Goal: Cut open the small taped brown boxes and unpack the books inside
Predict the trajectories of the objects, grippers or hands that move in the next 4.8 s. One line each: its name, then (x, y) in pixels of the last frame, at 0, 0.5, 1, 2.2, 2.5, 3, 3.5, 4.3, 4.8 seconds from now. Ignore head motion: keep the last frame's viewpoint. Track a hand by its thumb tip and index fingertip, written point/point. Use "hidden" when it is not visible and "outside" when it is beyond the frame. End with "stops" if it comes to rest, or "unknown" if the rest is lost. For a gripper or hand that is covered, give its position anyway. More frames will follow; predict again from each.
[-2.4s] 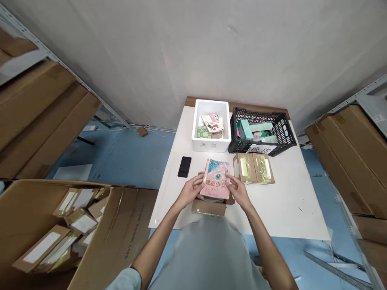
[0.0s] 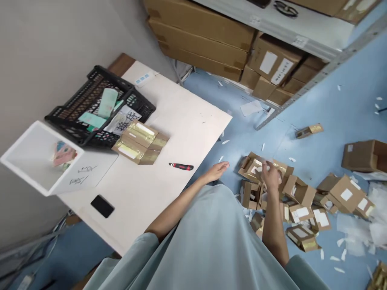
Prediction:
small taped brown box: (133, 150) (133, 150) (135, 151) (132, 180) (145, 195) (150, 192) (145, 194) (139, 196) (141, 194)
left hand: (230, 166)/(231, 164) (156, 172)/(163, 170) (112, 203)/(123, 196) (119, 196)/(115, 190) (141, 212)/(136, 206) (146, 212)/(142, 204) (130, 210)/(138, 206) (129, 217)/(132, 212) (129, 214)/(131, 211)
right hand: (263, 161)/(264, 161) (175, 152)/(176, 154) (140, 158)/(144, 162) (145, 173)/(150, 173) (153, 180)/(156, 180) (164, 186)/(161, 177) (147, 182)/(155, 180) (150, 187)/(155, 181) (149, 184)/(155, 178)

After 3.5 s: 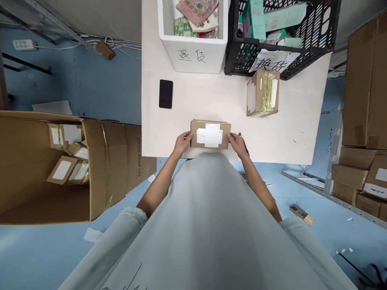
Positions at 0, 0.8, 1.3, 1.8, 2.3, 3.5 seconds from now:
left hand: (193, 133)/(193, 132) (190, 138)/(191, 135) (190, 135)/(188, 130) (202, 138)/(202, 131) (202, 143)/(200, 131) (189, 142)/(187, 140)
right hand: (228, 133)/(225, 134) (227, 141)/(226, 136) (225, 135)/(227, 133) unknown

